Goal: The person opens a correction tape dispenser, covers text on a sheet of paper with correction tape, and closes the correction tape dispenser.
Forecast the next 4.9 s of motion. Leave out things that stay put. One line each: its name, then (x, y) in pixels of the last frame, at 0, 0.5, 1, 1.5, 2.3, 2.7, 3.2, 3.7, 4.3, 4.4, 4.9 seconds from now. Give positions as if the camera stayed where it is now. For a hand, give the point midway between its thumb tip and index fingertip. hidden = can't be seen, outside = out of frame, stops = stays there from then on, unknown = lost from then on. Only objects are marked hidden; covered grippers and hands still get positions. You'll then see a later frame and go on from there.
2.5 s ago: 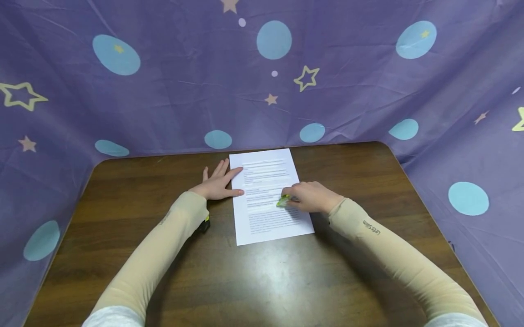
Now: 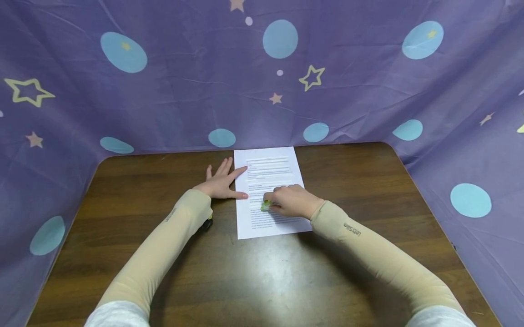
green correction tape dispenser: (267, 205) (263, 206) (265, 206) (276, 205) (292, 202) (301, 202) (306, 201) (305, 202) (286, 206) (282, 207) (272, 209)
right hand: (264, 207) (261, 208) (266, 207) (278, 205) (292, 204) (300, 203) (305, 203) (304, 203) (286, 208) (281, 209) (271, 211)

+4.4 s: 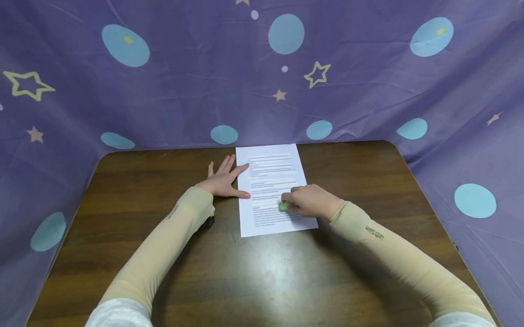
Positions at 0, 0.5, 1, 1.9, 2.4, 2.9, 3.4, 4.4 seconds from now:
green correction tape dispenser: (284, 205) (274, 208) (274, 207) (291, 205) (301, 205) (311, 204) (310, 204) (285, 208)
right hand: (284, 207) (273, 209) (276, 209) (292, 207) (302, 205) (310, 205) (309, 204) (283, 210)

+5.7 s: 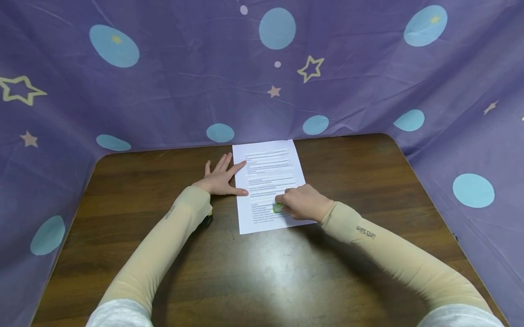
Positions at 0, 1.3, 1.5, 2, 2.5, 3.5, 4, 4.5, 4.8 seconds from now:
green correction tape dispenser: (278, 207) (305, 203) (309, 202) (310, 203) (303, 206) (306, 207) (309, 207) (303, 207) (285, 209)
right hand: (279, 208) (305, 204) (308, 203) (310, 203) (303, 207) (305, 208) (307, 207) (300, 209) (283, 211)

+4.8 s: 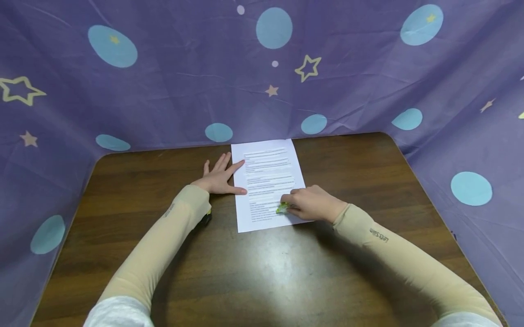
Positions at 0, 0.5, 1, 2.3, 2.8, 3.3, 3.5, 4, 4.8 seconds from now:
green correction tape dispenser: (283, 208) (259, 216) (256, 216) (266, 214) (275, 213) (285, 210) (289, 210) (300, 207) (312, 207)
right hand: (281, 209) (258, 217) (256, 217) (267, 216) (275, 214) (286, 212) (290, 211) (301, 208) (312, 206)

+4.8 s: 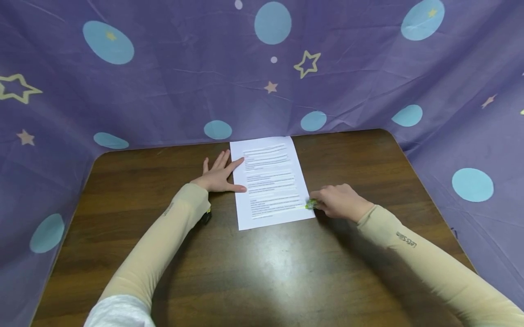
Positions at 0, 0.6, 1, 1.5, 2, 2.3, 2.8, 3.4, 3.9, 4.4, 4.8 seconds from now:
green correction tape dispenser: (312, 204) (305, 202) (282, 204) (260, 215) (257, 215) (257, 216) (266, 214) (278, 211) (280, 211) (280, 213) hidden
right hand: (312, 204) (304, 202) (282, 206) (259, 216) (257, 216) (257, 217) (267, 215) (279, 213) (281, 212) (277, 213) unknown

